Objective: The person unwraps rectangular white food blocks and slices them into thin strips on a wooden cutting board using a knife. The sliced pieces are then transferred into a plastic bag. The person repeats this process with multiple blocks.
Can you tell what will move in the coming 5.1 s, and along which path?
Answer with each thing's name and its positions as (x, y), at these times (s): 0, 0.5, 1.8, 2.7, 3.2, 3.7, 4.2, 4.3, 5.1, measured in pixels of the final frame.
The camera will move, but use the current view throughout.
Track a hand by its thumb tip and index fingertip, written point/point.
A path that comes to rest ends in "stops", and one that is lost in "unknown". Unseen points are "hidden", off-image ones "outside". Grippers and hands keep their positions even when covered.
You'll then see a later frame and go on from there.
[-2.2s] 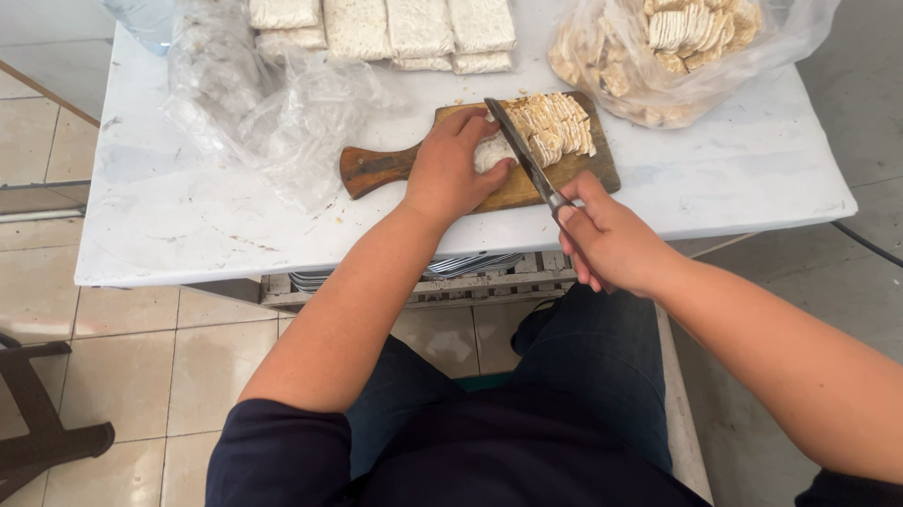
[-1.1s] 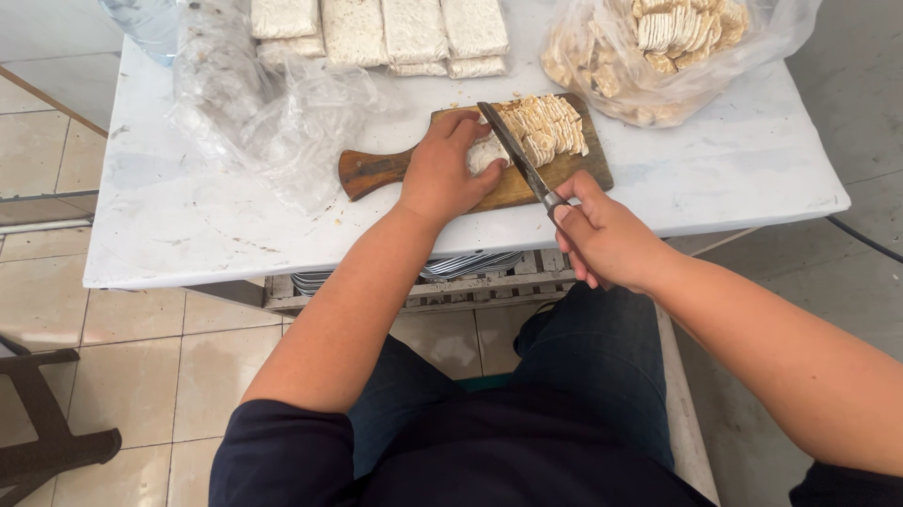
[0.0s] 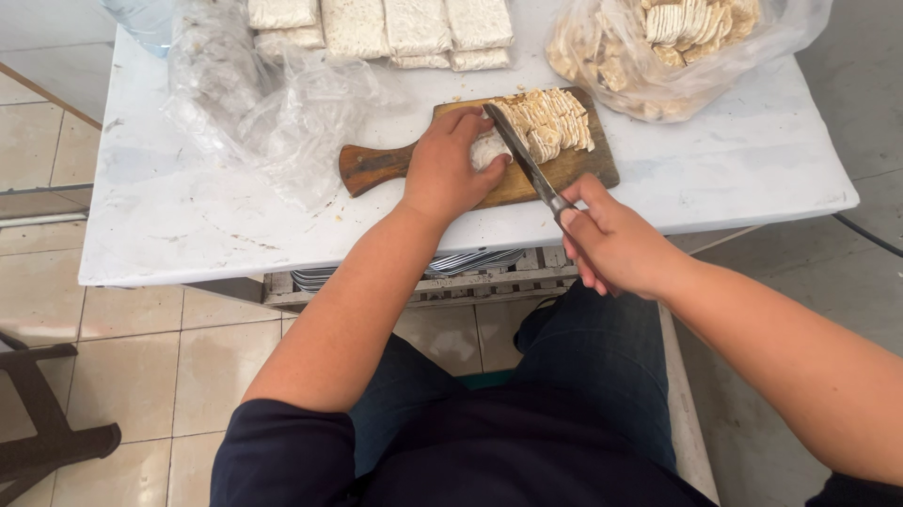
knife with wooden handle: (546, 190) (561, 215) (540, 189) (526, 169) (592, 239) (543, 183) (541, 194) (561, 221) (541, 187)
right hand: (564, 217)/(560, 212) (581, 238)/(580, 242) (556, 210)/(551, 208) (542, 191)/(538, 186) (612, 257)/(612, 267) (563, 208)/(558, 207) (559, 207)/(554, 210) (581, 237)/(576, 242) (561, 212)/(558, 212)

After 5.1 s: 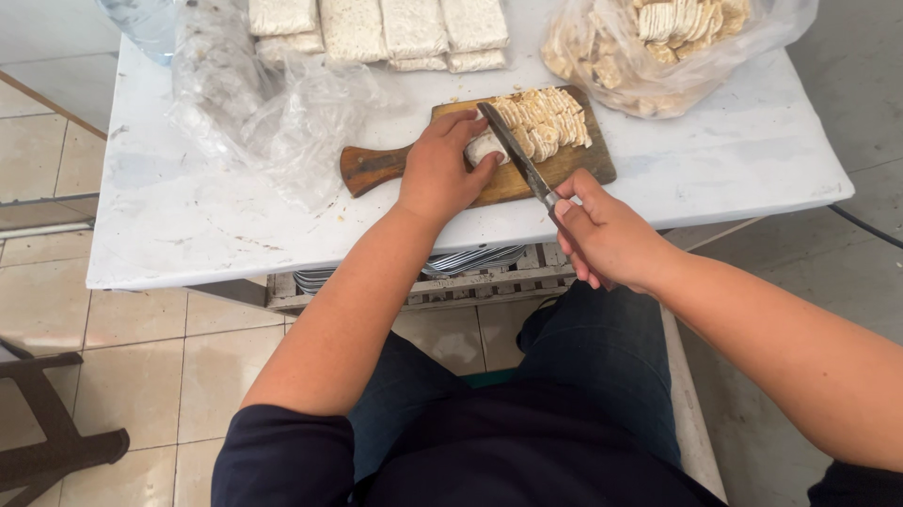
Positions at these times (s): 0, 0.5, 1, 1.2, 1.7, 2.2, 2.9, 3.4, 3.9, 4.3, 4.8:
knife with wooden handle: (538, 184) (536, 187) (535, 182) (526, 175) (544, 207) (537, 184) (541, 206) (529, 179) (513, 171) (561, 211) (509, 168)
right hand: (557, 210)/(554, 209) (553, 205)/(555, 210) (555, 210)/(553, 208) (541, 199)/(540, 193) (558, 223)/(562, 230) (551, 209)/(552, 207) (556, 223)/(555, 227) (543, 204)/(542, 202) (525, 190)/(523, 193) (585, 237)/(583, 246) (523, 188)/(523, 189)

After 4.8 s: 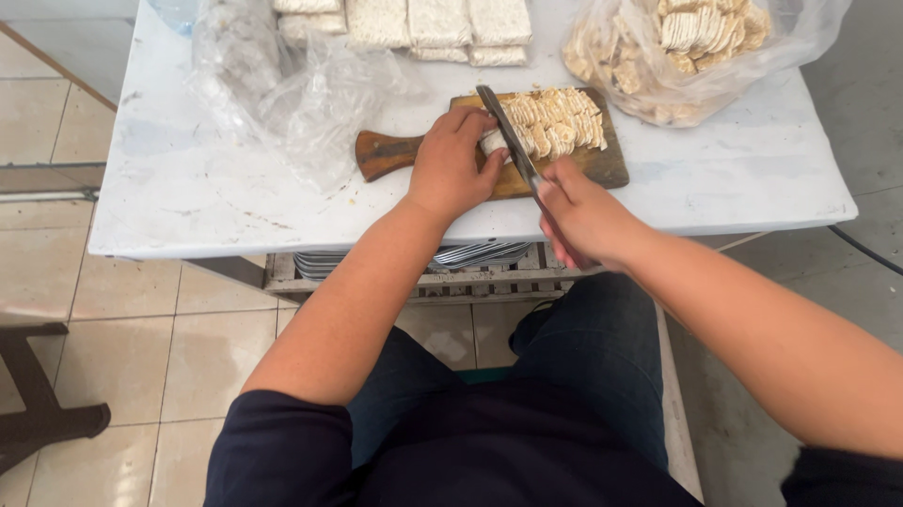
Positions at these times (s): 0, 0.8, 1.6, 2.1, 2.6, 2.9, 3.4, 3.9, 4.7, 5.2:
knife with wooden handle: (526, 168) (545, 184) (561, 226) (538, 180) (513, 158) (559, 226) (533, 181) (515, 160) (533, 184) (513, 163)
right hand: (539, 188)/(538, 189) (560, 210)/(559, 205) (584, 247)/(583, 257) (554, 204)/(552, 203) (525, 174)/(523, 178) (581, 246)/(578, 253) (550, 205)/(546, 203) (526, 179)/(524, 183) (549, 206)/(544, 204) (528, 181)/(523, 183)

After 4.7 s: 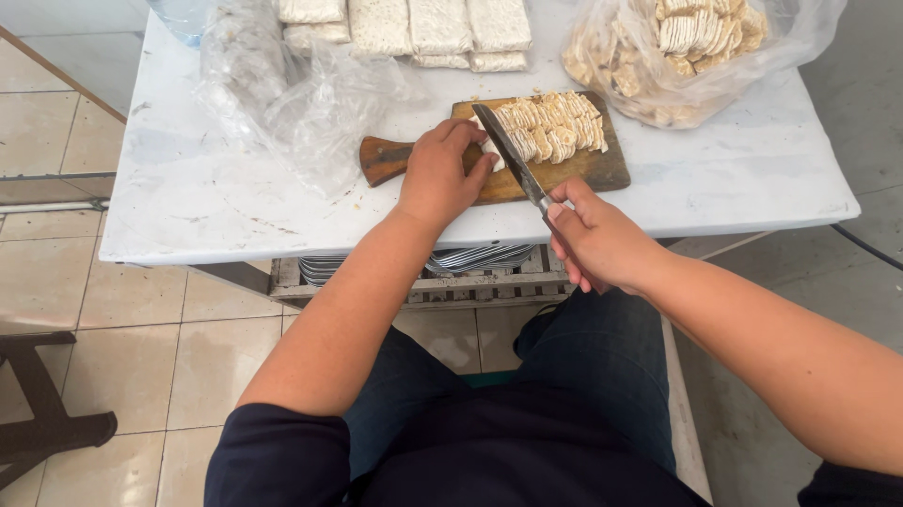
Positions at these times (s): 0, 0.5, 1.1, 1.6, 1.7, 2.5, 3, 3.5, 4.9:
knife with wooden handle: (533, 189) (513, 167) (552, 199) (532, 191) (527, 187) (556, 203) (523, 188) (545, 209) (644, 219)
white tempeh block cut into strips: (492, 146) (493, 147) (496, 145) (492, 147) (490, 148) (492, 144) (487, 146) (487, 142) (525, 132)
left hand: (491, 157)/(481, 138) (491, 157)/(481, 139) (489, 155)/(480, 141) (486, 156)/(477, 145) (486, 156)/(477, 145) (483, 151)/(477, 145) (479, 150)/(474, 150) (480, 150)/(471, 149) (431, 175)/(416, 142)
right hand: (549, 210)/(544, 209) (528, 186)/(524, 188) (568, 226)/(569, 228) (553, 217)/(549, 214) (545, 210)/(539, 203) (574, 229)/(575, 234) (545, 213)/(539, 210) (565, 228)/(565, 236) (675, 249)/(641, 244)

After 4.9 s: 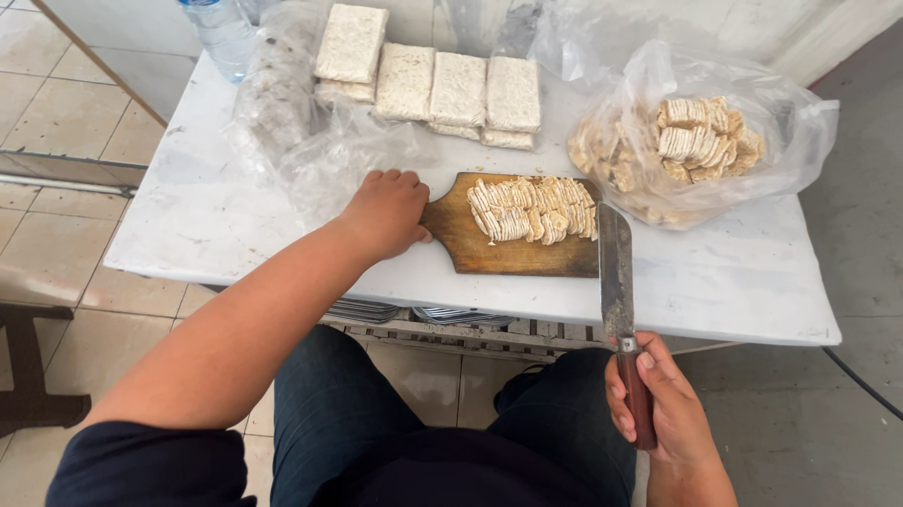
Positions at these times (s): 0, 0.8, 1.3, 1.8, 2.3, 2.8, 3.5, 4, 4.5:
knife with wooden handle: (619, 317) (690, 309) (782, 302) (764, 242) (692, 167) (713, 156) (702, 158) (711, 158) (735, 159)
wooden cutting board: (505, 223) (518, 241) (621, 112) (654, 138) (666, 124) (648, 111) (593, 103) (642, 93) (618, 80)
white tempeh block cut into strips: (519, 213) (532, 223) (638, 89) (677, 122) (715, 115) (747, 120) (721, 139) stops
left hand: (425, 239)/(416, 206) (439, 264)/(428, 211) (547, 156)/(524, 102) (590, 164)/(580, 104) (609, 143)/(598, 81) (588, 133)/(571, 72) (533, 125)/(508, 63) (573, 95)/(567, 33) (555, 84)/(546, 24)
right hand: (645, 353)/(614, 340) (712, 351)/(681, 332) (797, 347)/(771, 325) (777, 287)/(763, 271) (712, 198)/(699, 195) (729, 182)/(720, 178) (714, 173)/(702, 176) (727, 167)/(710, 170) (746, 174)/(732, 175)

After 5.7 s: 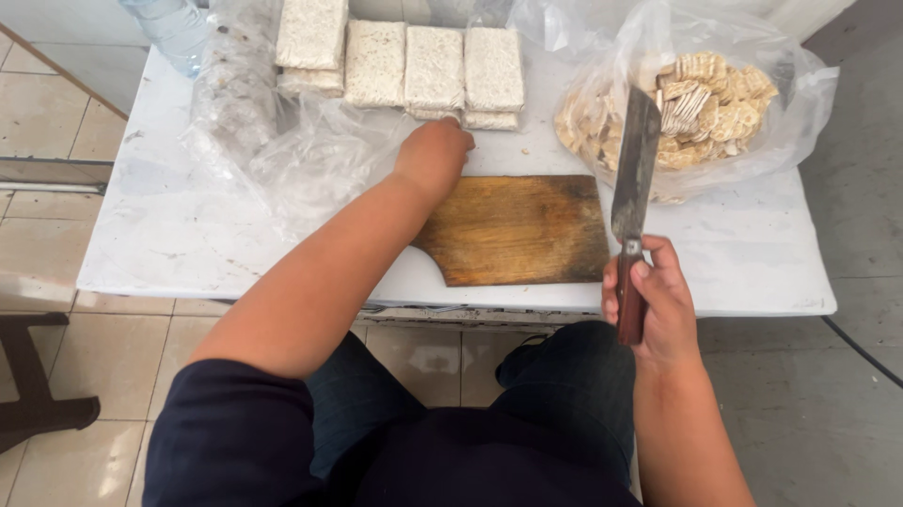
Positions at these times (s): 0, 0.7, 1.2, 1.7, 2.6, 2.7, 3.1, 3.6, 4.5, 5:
knife with wooden handle: (629, 218) (661, 248) (719, 241) (739, 229) (882, 86) (895, 74) (843, 77) (891, 42) (870, 91) (768, 72)
clear plastic bag of tempeh slices: (689, 113) (689, 113) (689, 113) (689, 113) (714, 96) (719, 92) (699, 97) (691, 80) (721, 97) (719, 99)
left hand: (459, 153)/(465, 147) (520, 150)/(523, 151) (675, 103)/(683, 101) (677, 147)/(702, 135) (708, 130)/(716, 95) (721, 113)/(723, 90) (626, 50)/(604, 33) (592, 5)/outside (670, 49)/outside (677, 61)/outside
right hand: (640, 265)/(634, 243) (670, 295)/(662, 271) (719, 288)/(713, 265) (738, 274)/(730, 253) (838, 121)/(870, 100) (819, 107)/(854, 103) (777, 112)/(816, 94) (855, 37)/(887, 14) (812, 77)/(838, 85) (713, 89)/(725, 81)

